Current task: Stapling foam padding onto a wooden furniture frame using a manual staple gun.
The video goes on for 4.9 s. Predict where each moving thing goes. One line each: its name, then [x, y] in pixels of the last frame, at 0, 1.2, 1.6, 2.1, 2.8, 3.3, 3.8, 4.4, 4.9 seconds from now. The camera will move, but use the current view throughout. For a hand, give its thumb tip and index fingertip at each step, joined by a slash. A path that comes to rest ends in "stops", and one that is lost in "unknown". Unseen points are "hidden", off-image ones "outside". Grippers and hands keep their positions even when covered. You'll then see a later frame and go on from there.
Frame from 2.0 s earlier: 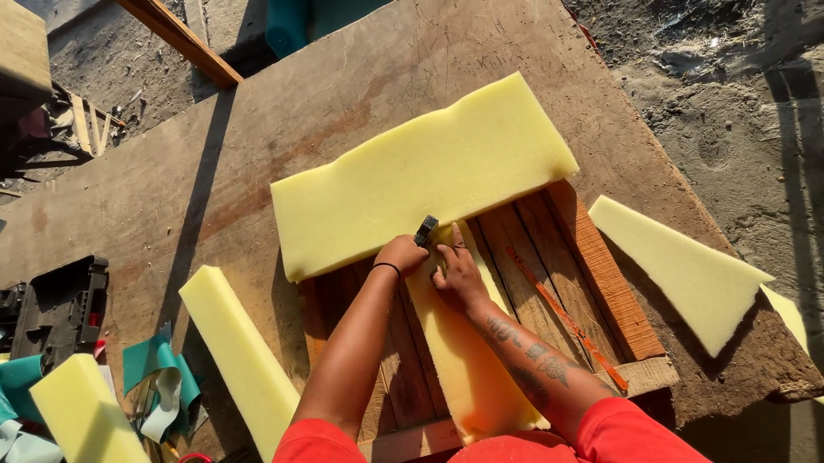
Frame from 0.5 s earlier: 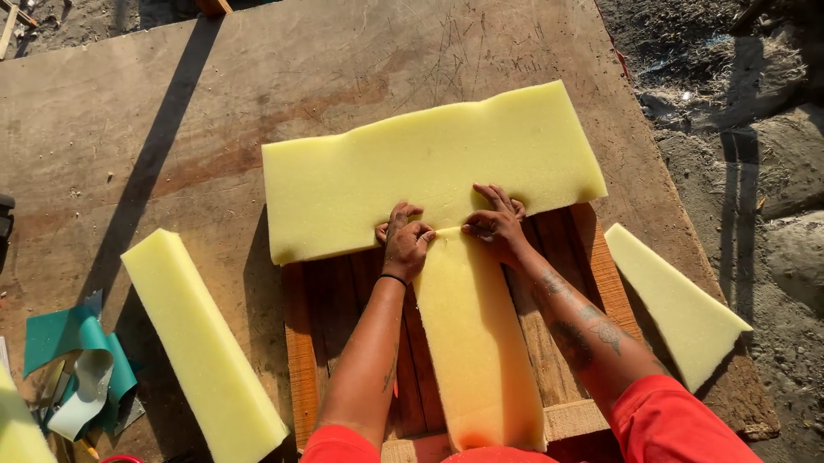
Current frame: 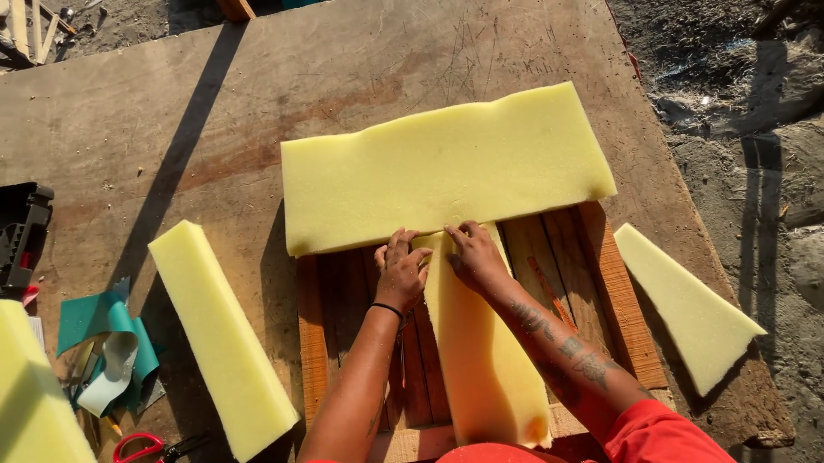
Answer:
metal staple gun: hidden [447, 228] [434, 244] [447, 245] [452, 225] [338, 323] stops
left hand: [429, 268]/[428, 258] [439, 256]/[429, 258] [429, 266]/[424, 267] [420, 265]/[421, 266] [441, 253]/[435, 256] [432, 251]/[427, 245] [458, 228]/[451, 231] [480, 347]/[466, 311] [409, 445]/[403, 424]
right hand: [451, 258]/[447, 232] [441, 283]/[448, 270] [440, 284]/[448, 267] [439, 283]/[450, 277] [444, 280]/[451, 267] [474, 241]/[472, 228] [466, 227]/[472, 221] [473, 311]/[476, 277] [440, 368]/[443, 316]

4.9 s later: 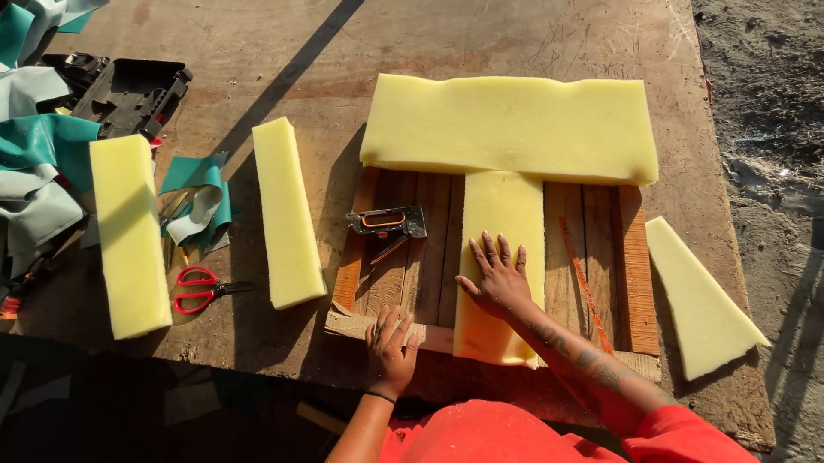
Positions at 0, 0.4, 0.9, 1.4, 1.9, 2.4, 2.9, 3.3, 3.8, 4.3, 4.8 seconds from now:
metal staple gun: [388, 224] [388, 224] [388, 224] [400, 229] [417, 279] stops
narrow yellow foam strip: [288, 212] [284, 209] [261, 214] [300, 248] [348, 269] [349, 271] [351, 267] [345, 262] [332, 265] [332, 263] [324, 250]
orange hacksaw blade: [586, 291] [586, 291] [586, 291] [586, 291] [586, 291] [586, 269] [448, 293] [300, 336] [307, 336] [367, 342] [346, 340]
small yellow foam offcut: hidden hidden hidden hidden hidden hidden hidden hidden hidden [303, 366] [288, 385]
left hand: [414, 335]/[413, 317] [324, 257]/[290, 237] [291, 267]/[265, 238] [310, 316]/[299, 274] [372, 326]/[351, 289] [330, 330]/[300, 310] [338, 346]/[325, 334] [339, 356]/[321, 350] [327, 357]/[323, 322] [324, 362]/[329, 315] [314, 389]/[330, 320]
right hand: [458, 277]/[472, 240] [471, 188]/[484, 174] [441, 179]/[449, 168] [386, 250]/[412, 220] [475, 296]/[490, 284] [597, 320]/[611, 307] [481, 358]/[478, 340] [352, 348]/[348, 347] [350, 344]/[346, 346] [417, 357]/[410, 352] [387, 347]/[384, 351]

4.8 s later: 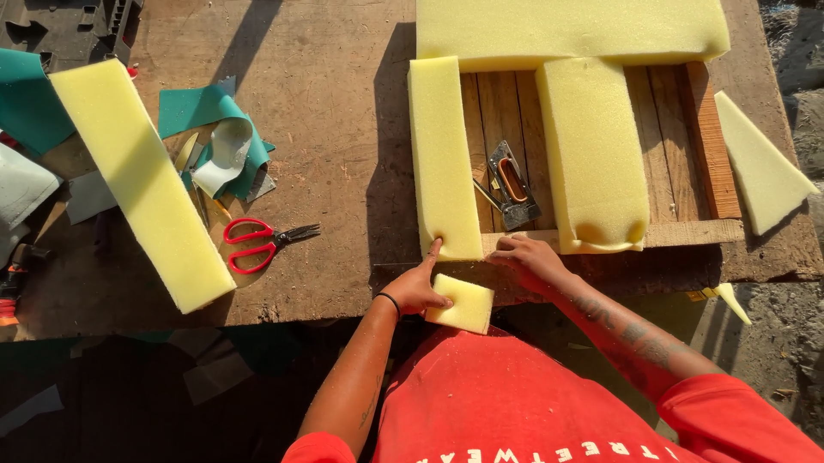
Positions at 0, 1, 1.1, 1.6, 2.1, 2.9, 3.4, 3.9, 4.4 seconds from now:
metal staple gun: [511, 186] [511, 186] [511, 186] [511, 186] [524, 167] [442, 247] [447, 245] [458, 242] [335, 225]
narrow yellow foam strip: [444, 159] [442, 159] [441, 161] [442, 148] [444, 139] [453, 147] [448, 153] [453, 144] [446, 150]
orange hacksaw blade: [444, 262] [612, 176] stops
small yellow foam offcut: [460, 304] [369, 272] [369, 273] [294, 327] hidden hidden hidden hidden hidden
left hand: [452, 309]/[441, 241] [417, 262]/[428, 216] [417, 260]/[427, 215] [461, 205]/[470, 184] [518, 180]/[525, 167] [451, 269]/[427, 264] [448, 268]/[434, 268] [454, 267]/[443, 271] [415, 144]/[401, 132]
right hand: [506, 256]/[501, 262] [463, 264]/[465, 219] [457, 263]/[449, 222] [451, 259]/[443, 230] [458, 229]/[466, 235] [467, 246]/[449, 217] [478, 219]/[436, 214] [471, 205]/[438, 205] [417, 190]/[425, 139]

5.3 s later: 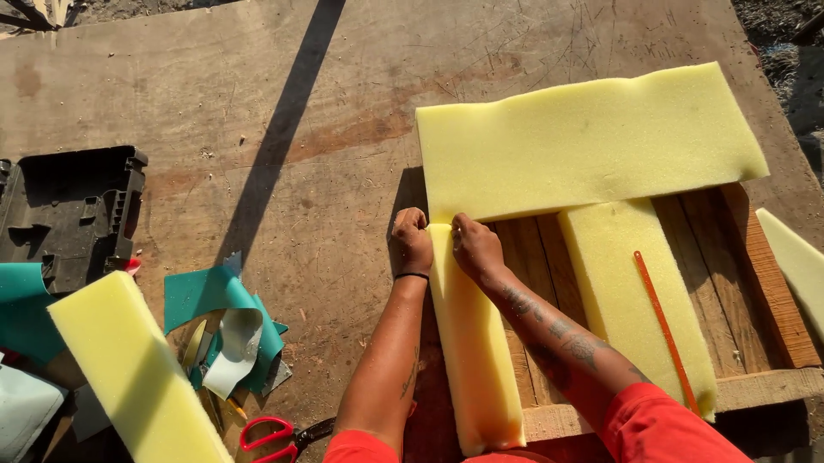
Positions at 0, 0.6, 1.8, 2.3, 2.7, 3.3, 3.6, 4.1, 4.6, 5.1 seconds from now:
metal staple gun: hidden hidden hidden [374, 426] [376, 411] [425, 224] [428, 218] [408, 229] [433, 206] [438, 210]
left hand: [419, 229]/[424, 228] [434, 243]/[437, 233] [427, 225]/[437, 221] [421, 429]/[388, 402] [375, 390]/[362, 396] [428, 259]/[425, 241] [424, 241]/[412, 238] [410, 242]/[405, 238] [434, 226]/[420, 232] [434, 226]/[423, 233]
right hand: [458, 233]/[456, 226] [445, 236]/[447, 234] [432, 258]/[436, 225] [430, 257]/[435, 225] [429, 256]/[438, 223] [430, 257]/[437, 226] [430, 257]/[432, 241] [431, 255]/[434, 246] [426, 260]/[434, 252] [427, 259]/[436, 253]

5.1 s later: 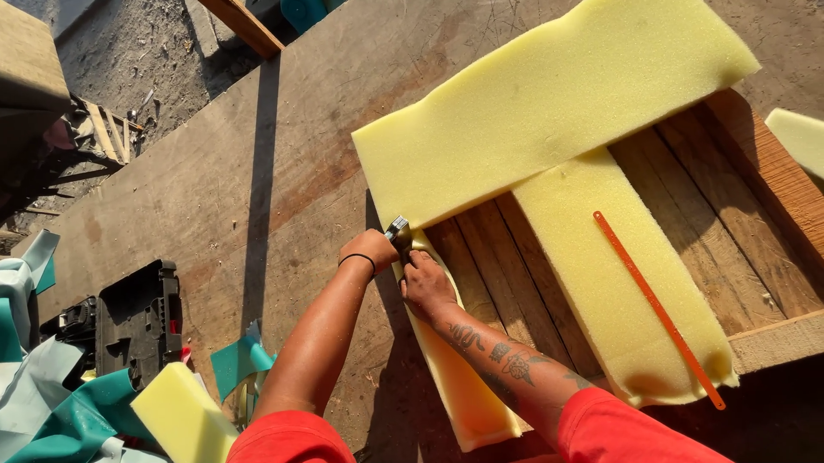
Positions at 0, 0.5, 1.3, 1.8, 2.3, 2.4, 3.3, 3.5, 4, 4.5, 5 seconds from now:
metal staple gun: [395, 234] [369, 294] [368, 334] stops
narrow yellow foam strip: [461, 350] [451, 334] [455, 329] [461, 322] [455, 321] [455, 318] [449, 329] [446, 331] [492, 416] [497, 413] [493, 386]
wooden furniture frame: [613, 278] [613, 278] [613, 278] [613, 278] [613, 278] [613, 278] [606, 277] [600, 270] [664, 340] stops
left hand: [388, 255]/[381, 263] [370, 309]/[354, 302] [404, 236]/[406, 228] [409, 229]/[395, 219] [404, 249]/[379, 216] [403, 255]/[381, 218] [414, 313]/[395, 306] [446, 358]/[434, 374] [495, 445]/outside [437, 310]/[439, 296] [445, 291]/[444, 281]
right hand: [403, 282]/[410, 273] [407, 250]/[406, 236] [414, 230]/[419, 226] [412, 230]/[424, 222] [403, 223]/[396, 216] [398, 224]/[389, 219] [706, 198]/[706, 176] outside outside [465, 311]/[466, 309] [466, 280]/[465, 280]

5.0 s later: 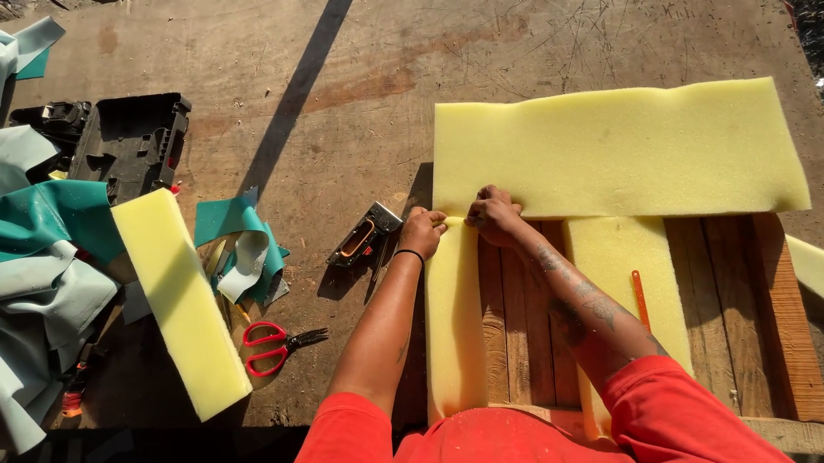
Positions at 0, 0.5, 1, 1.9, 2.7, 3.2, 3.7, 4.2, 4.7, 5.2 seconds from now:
metal staple gun: [364, 237] [364, 237] [364, 237] [442, 208] [443, 214] [441, 197] [368, 245] stops
narrow yellow foam strip: [455, 316] [452, 306] [455, 311] [453, 313] [453, 315] [455, 310] [453, 300] [456, 298] [460, 300] [456, 316]
left hand: [444, 225]/[446, 217] [439, 207]/[439, 210] [426, 224]/[425, 220] [431, 226]/[423, 226] [431, 229]/[424, 228] [442, 219]/[427, 212] [439, 204]/[439, 202] [449, 198]/[441, 190] [453, 199]/[436, 173] [477, 209]/[473, 203]
right hand: [470, 219]/[468, 218] [463, 212]/[464, 208] [444, 248]/[447, 226] [434, 252]/[439, 231] [434, 256]/[440, 243] [445, 234]/[447, 223] [463, 208]/[463, 205] [470, 210]/[477, 207] [591, 292]/[592, 308] [760, 462]/outside

